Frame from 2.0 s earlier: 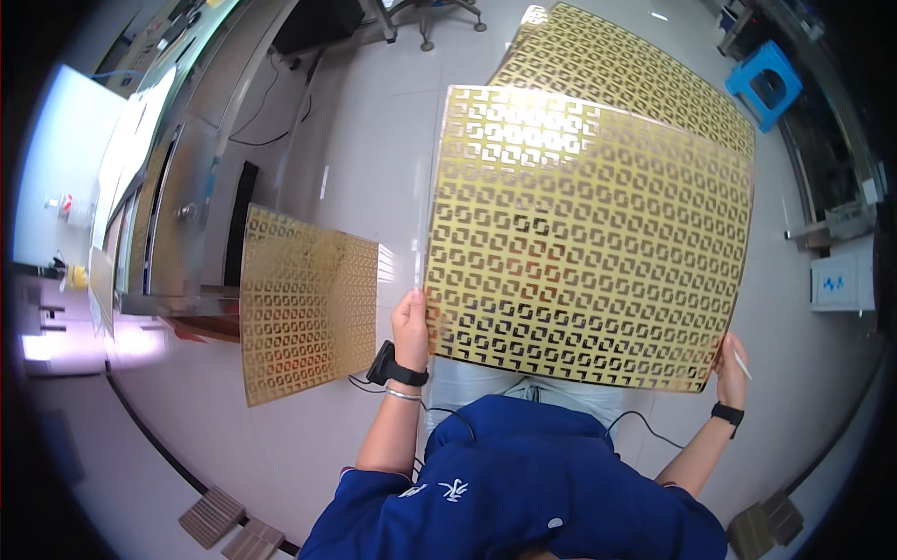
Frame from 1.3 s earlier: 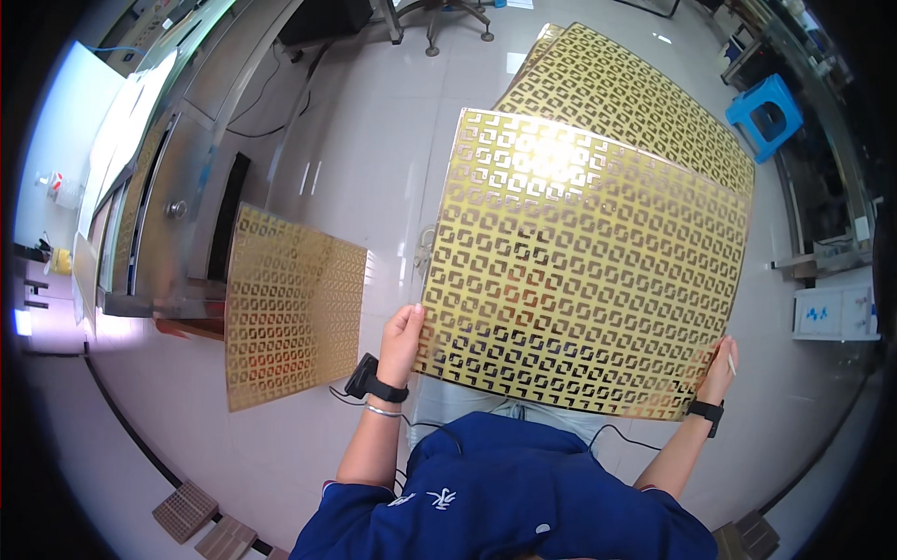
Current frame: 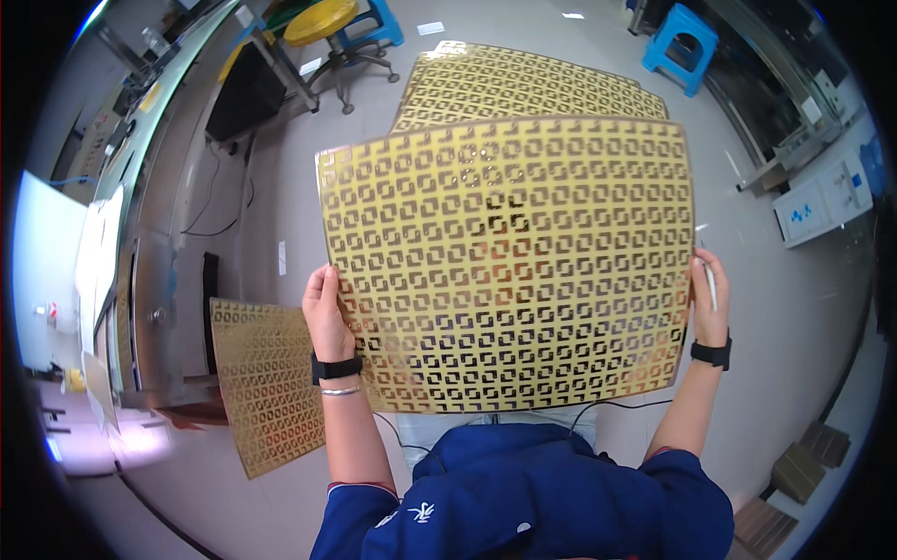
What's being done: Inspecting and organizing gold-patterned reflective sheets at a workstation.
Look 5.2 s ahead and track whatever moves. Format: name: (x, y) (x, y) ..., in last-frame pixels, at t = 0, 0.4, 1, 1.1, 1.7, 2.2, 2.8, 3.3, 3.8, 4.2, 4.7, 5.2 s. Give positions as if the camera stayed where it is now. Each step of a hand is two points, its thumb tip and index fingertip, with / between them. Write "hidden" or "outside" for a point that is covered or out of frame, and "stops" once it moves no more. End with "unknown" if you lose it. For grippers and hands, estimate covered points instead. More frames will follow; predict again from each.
gold-patterned reflective sheet: (512, 266) (468, 284) (475, 282) (477, 283) (473, 287) (495, 284) (539, 274) (542, 253) (511, 238) (509, 252) (516, 239) (500, 140)
white pen-like tool: (711, 284) (812, 291) hidden hidden hidden hidden hidden (711, 269) (729, 273) (738, 268) (736, 260) (678, 285)
left hand: (329, 270)/(336, 268) (227, 327)/(216, 307) (350, 318)/(336, 291) (356, 320)/(345, 294) (344, 346)/(373, 338) (353, 344)/(378, 338) (348, 340)/(369, 337) (332, 339)/(357, 330) (322, 355)/(347, 343) (324, 350)/(356, 342) (289, 307)/(338, 295) (444, 309)/(443, 275)
right hand: (700, 262)/(696, 256) (808, 247)/(811, 226) (706, 266)/(677, 228) (704, 271)/(676, 236) (689, 288)/(656, 247) (698, 274)/(661, 235) (704, 251)/(669, 233) (720, 272)/(711, 244) (727, 263)/(711, 229) (725, 245)/(709, 220) (715, 229)/(691, 220) (665, 243)/(648, 223)

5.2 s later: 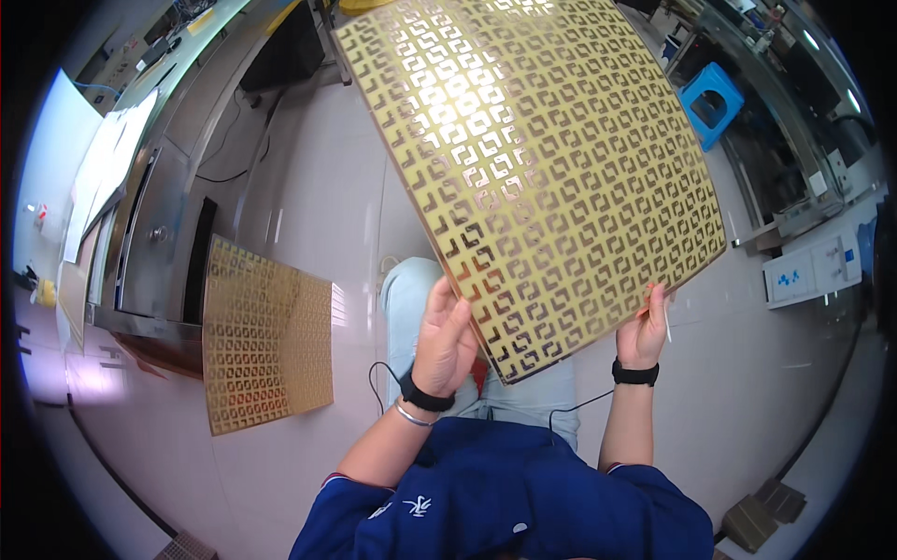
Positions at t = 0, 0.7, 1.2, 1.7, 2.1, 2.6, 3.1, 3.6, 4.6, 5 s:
gold-patterned reflective sheet: (547, 161) (517, 211) (518, 242) (527, 249) (523, 249) (519, 234) (498, 165) (521, 199) (542, 266) (534, 251)
white pen-like tool: (667, 325) (703, 329) (674, 325) (674, 329) (672, 327) (658, 324) (621, 311) (653, 305) (709, 293) (708, 288)
left hand: (466, 304)/(467, 271) (388, 300)/(388, 272) (376, 304)/(378, 279) (370, 302)/(373, 279) (358, 296)/(369, 281) (352, 294)/(364, 279) (367, 308)/(393, 268) (343, 304)/(357, 281) (320, 301)/(331, 295) (309, 303)/(321, 301)
right hand: (665, 286)/(653, 265) (701, 302)/(689, 281) (660, 296)/(659, 282) (659, 301)/(659, 283) (659, 300)/(648, 284) (642, 301)/(629, 279) (608, 286)/(605, 253) (711, 279)/(695, 251) (699, 273)/(697, 242) (696, 267)/(687, 239)

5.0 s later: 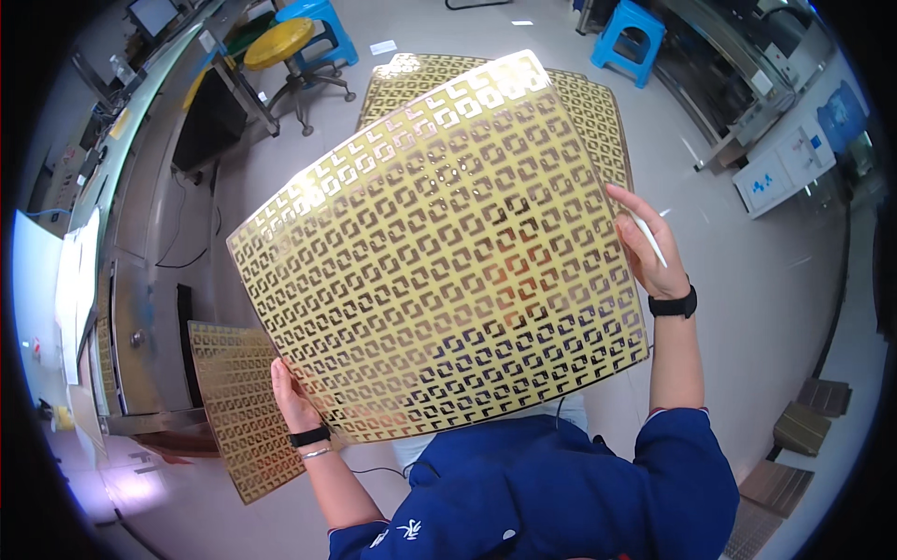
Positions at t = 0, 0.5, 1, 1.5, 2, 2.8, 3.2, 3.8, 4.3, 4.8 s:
gold-patterned reflective sheet: (446, 259) (346, 248) (355, 327) (366, 323) (371, 311) (385, 287) (433, 269) (501, 238) (498, 201) (458, 213)
white pen-like tool: (648, 237) (698, 212) hidden hidden hidden hidden hidden hidden (675, 204) (673, 207)
left hand: (277, 362)/(288, 357) (230, 365)/(224, 350) (258, 332)/(250, 302) (279, 347)/(293, 325) (298, 329)/(309, 302) (327, 366)/(340, 360) (340, 363)/(349, 364) (333, 356)/(342, 352) (312, 357)/(323, 348) (313, 362)/(324, 357)
right hand: (624, 220)/(610, 191) (669, 179)/(658, 165) (688, 171)/(665, 153) (635, 206)/(613, 190) (610, 202)/(587, 187) (609, 201)/(587, 185) (618, 205)/(598, 186) (650, 197)/(634, 173) (659, 194)/(646, 164) (656, 195)/(645, 168)

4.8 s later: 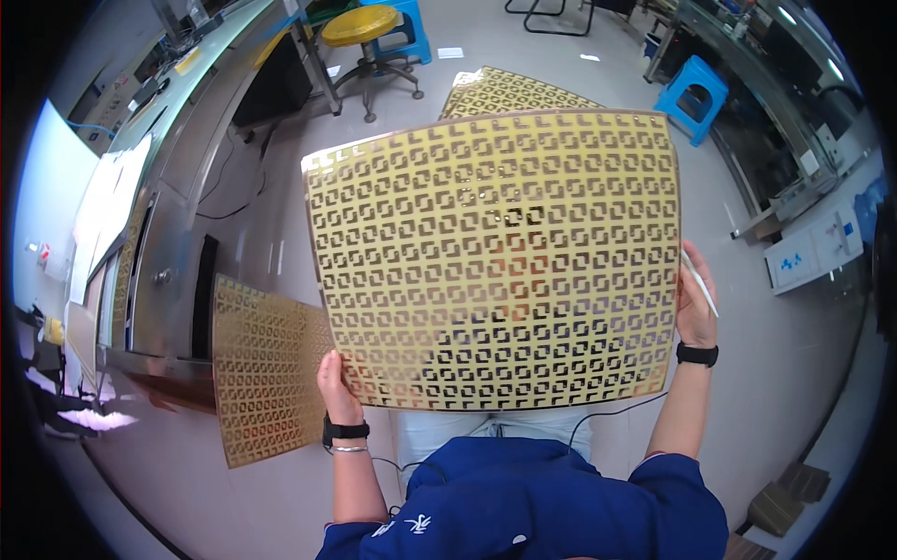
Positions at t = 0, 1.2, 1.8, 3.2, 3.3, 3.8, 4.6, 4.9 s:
gold-patterned reflective sheet: (502, 263) (462, 280) (417, 315) (280, 369) (279, 371) stops
gold-patterned reflective sheet: (519, 95) (519, 95) (519, 95) (519, 95) (519, 95) (519, 95) (575, 160) (570, 158)
white pen-like tool: (699, 284) (705, 258) (589, 213) (518, 258) (532, 255) (675, 270) (685, 287) (693, 285)
left hand: (332, 354)/(344, 352) (333, 353)/(352, 346) (310, 406)/(319, 398) (321, 440)/(329, 426) (319, 436)/(328, 424) (345, 361)/(349, 349) (452, 320)/(464, 312) unknown
right hand: (686, 270)/(682, 241) (688, 253)/(678, 225) (540, 210)/(525, 208) (480, 254)/(472, 233) (495, 247)/(486, 228) (662, 262)/(667, 246) (658, 294)/(670, 267) (670, 278)/(682, 259)

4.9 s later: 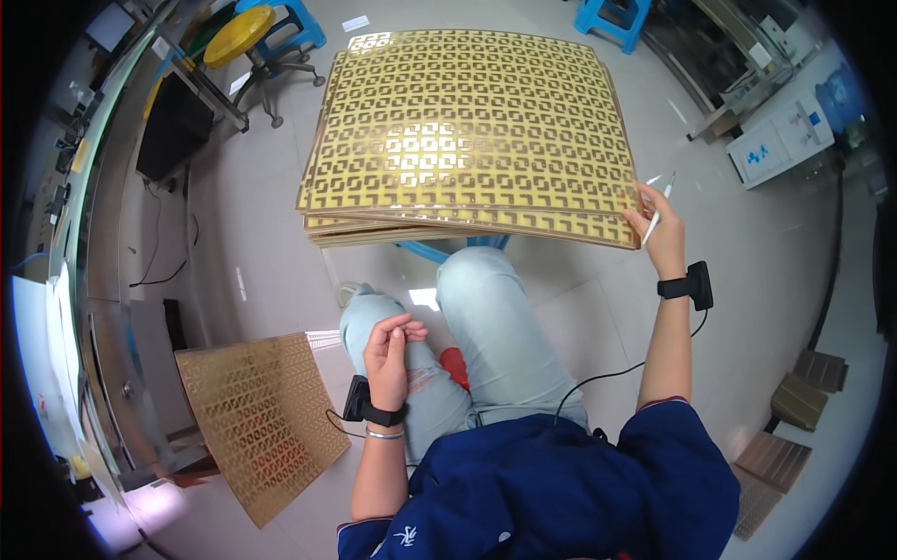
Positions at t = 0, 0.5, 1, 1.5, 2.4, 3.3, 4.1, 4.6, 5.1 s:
gold-patterned reflective sheet: (469, 116) (456, 157) (410, 242) (366, 307) (420, 277) (423, 267) (395, 237) (368, 238) (401, 248)
white pen-like tool: (656, 216) (626, 271) (633, 288) (619, 262) (639, 287) (635, 289) (624, 292) (624, 286) (680, 227)
right hand: (628, 214)/(637, 189) (598, 259)/(605, 231) (612, 261)/(607, 238) (603, 250)/(596, 235) (619, 261)/(606, 247) (615, 263)/(603, 248) (602, 277)/(592, 259) (605, 273)/(598, 258) (670, 207)/(635, 195)

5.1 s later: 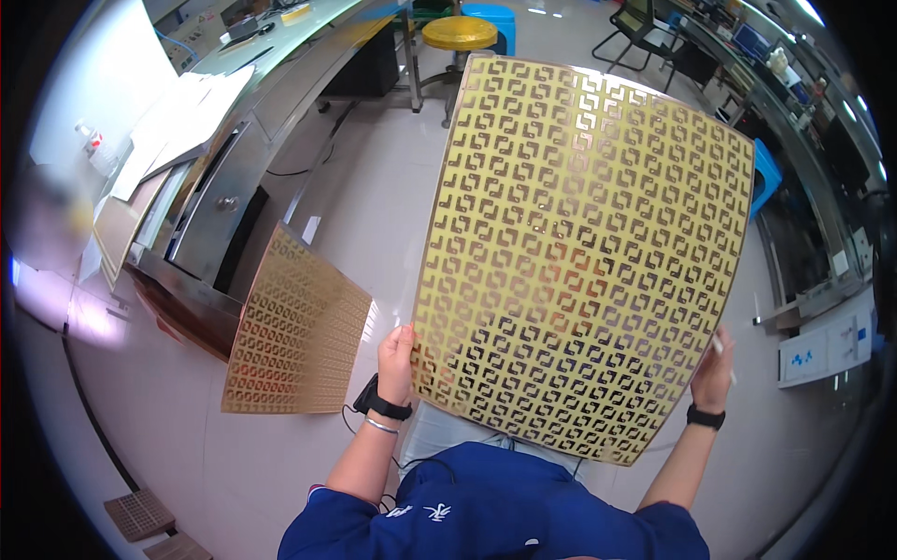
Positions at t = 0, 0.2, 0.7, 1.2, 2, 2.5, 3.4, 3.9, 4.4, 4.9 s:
gold-patterned reflective sheet: (582, 259) (593, 263) (583, 260) (568, 218) (550, 299) (568, 304) (584, 292) (581, 277) (577, 278) (581, 269)
white pen-like tool: (725, 357) (738, 345) (718, 347) (699, 357) (731, 349) (734, 342) (734, 344) (727, 345) (739, 336) (748, 323)
left hand: (405, 330)/(422, 336) (411, 318)/(429, 325) (359, 287)/(366, 273) (459, 330)/(467, 304) (405, 323)/(416, 321) (410, 323)/(422, 322) (404, 312)/(416, 314) (396, 311)/(402, 319) (394, 316)/(397, 322) (393, 295)/(403, 298)
right hand: (724, 339)/(704, 323) (733, 310)/(716, 295) (713, 310)/(701, 297) (707, 327)/(693, 301) (723, 323)/(720, 312) (723, 317)/(719, 307) (722, 328)/(715, 313) (715, 330)/(709, 326) (729, 316)/(721, 317) (741, 301)/(735, 293)

